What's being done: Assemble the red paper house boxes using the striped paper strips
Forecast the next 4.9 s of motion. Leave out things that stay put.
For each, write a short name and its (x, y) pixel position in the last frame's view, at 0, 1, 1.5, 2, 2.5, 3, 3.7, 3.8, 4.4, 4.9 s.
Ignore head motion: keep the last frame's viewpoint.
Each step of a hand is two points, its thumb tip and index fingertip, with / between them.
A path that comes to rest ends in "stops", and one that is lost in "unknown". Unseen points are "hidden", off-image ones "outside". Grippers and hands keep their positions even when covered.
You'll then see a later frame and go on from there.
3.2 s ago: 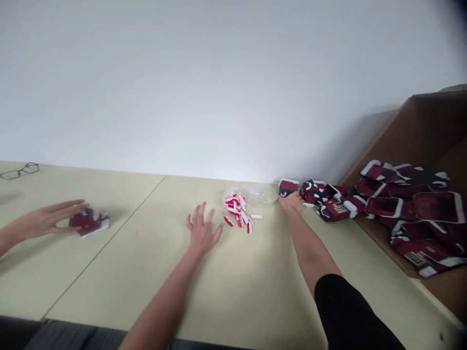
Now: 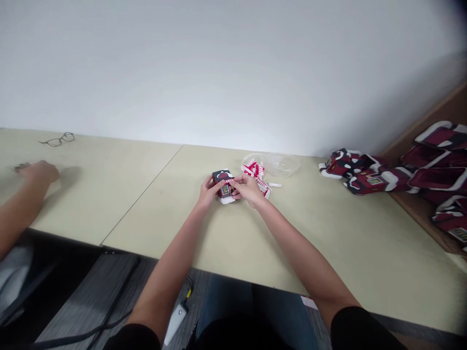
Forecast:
red paper house box: (225, 187) (227, 188) (224, 187) (125, 176) (129, 171) (129, 171) hidden hidden hidden hidden
red and white striped paper strip: (228, 182) (229, 184) (226, 185) (184, 178) (134, 169) (134, 169) hidden hidden hidden hidden
pile of red paper houses: (432, 177) (432, 177) (432, 177) (432, 177) (432, 177) (432, 177) (432, 177) (432, 177) (432, 177) outside
left hand: (226, 181)/(222, 175) (227, 182)/(223, 177) (224, 184)/(217, 175) (136, 173)/(111, 174) (248, 192)/(233, 171) (252, 209)/(243, 179) (257, 204)/(248, 176) (259, 204)/(250, 176) (258, 203)/(249, 177) (255, 198)/(246, 175)
right hand: (229, 182)/(232, 182) (231, 184)/(233, 186) (233, 191)/(238, 185) (334, 189)/(340, 187) (331, 160)/(349, 152) unknown

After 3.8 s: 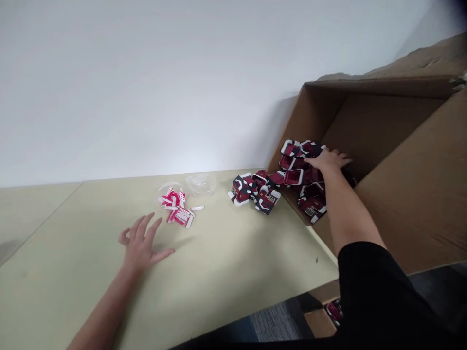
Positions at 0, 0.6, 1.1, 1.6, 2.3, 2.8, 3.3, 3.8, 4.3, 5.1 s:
large cardboard box: (376, 165) (397, 155) (379, 133) (379, 135) (382, 135) (359, 129) (372, 136) (367, 134) (350, 127) (350, 130)
pile of red paper houses: (299, 177) (299, 177) (300, 183) (292, 179) (277, 183) (257, 185) (272, 185) (260, 186) (254, 186) (257, 188)
left hand: (173, 250)/(161, 220) (173, 248)/(161, 220) (169, 243)/(156, 220) (223, 246)/(220, 224) (303, 232)/(296, 195) (298, 225)/(288, 196) (300, 231)/(294, 199) (298, 229)/(293, 201) (296, 226)/(290, 201) (290, 231)/(293, 204)
right hand: (303, 161)/(323, 153) (359, 162)/(447, 151) (362, 182)/(414, 168) (340, 189)/(388, 167) (331, 191)/(373, 168) (313, 189)/(331, 167) (343, 184)/(369, 158) (326, 179)/(332, 159) (314, 179)/(319, 160) (311, 183)/(309, 166)

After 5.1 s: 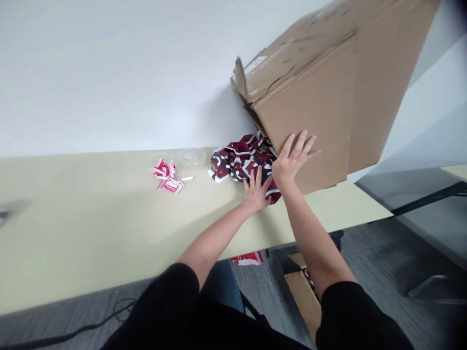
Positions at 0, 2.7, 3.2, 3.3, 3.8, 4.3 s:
large cardboard box: (328, 97) hidden (382, 128) (381, 127) (389, 131) (400, 101)
pile of red paper houses: (244, 163) (262, 163) stops
left hand: (268, 198)/(272, 174) (266, 236)/(264, 206) unknown

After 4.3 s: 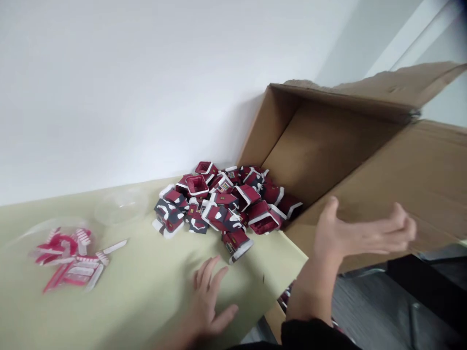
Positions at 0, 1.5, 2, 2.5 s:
large cardboard box: (350, 160) (357, 154) (407, 163) (413, 166)
pile of red paper houses: (223, 204) (213, 199) (211, 205) (200, 205)
left hand: (230, 303)/(225, 269) (289, 229)/(284, 218) (300, 222)/(303, 208) (295, 207)/(297, 194)
right hand: (327, 196)/(391, 195) (348, 211)/(387, 200) (323, 227)/(380, 224) (320, 227)/(373, 223)

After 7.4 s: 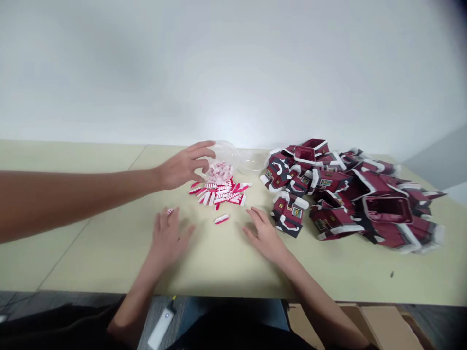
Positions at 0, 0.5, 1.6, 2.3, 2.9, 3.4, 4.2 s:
red paper house box: (290, 213) (290, 213) (288, 211) (251, 232) (189, 209) (193, 204) (204, 203)
red and white striped paper strip: hidden hidden hidden hidden (217, 199) (208, 192) (214, 189)
right hand: (245, 227)/(245, 211) (226, 239)/(220, 228) (278, 224)/(288, 207) (263, 215)/(263, 207) (220, 204)/(220, 204) (213, 192)/(209, 188) (211, 194)/(218, 183)

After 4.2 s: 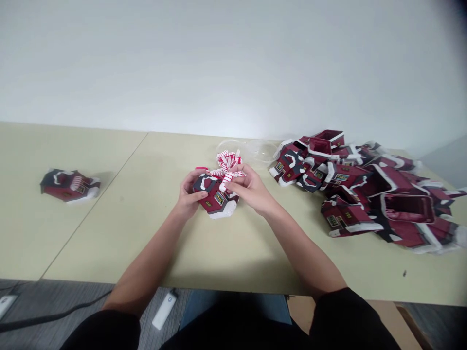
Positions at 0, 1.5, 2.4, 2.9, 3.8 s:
red paper house box: (215, 195) (221, 205) (223, 207) (219, 208) (161, 187)
red and white striped paper strip: (225, 181) (221, 188) (217, 187) (215, 185) hidden
left hand: (209, 193)/(205, 174) (214, 180)/(221, 182) (211, 184)/(222, 188) (210, 182)/(218, 185) (172, 178)/(153, 164)
right hand: (223, 186)/(230, 175) (220, 193)/(221, 197) (221, 196)/(215, 184) (224, 194)/(217, 194) (290, 196)/(285, 192)

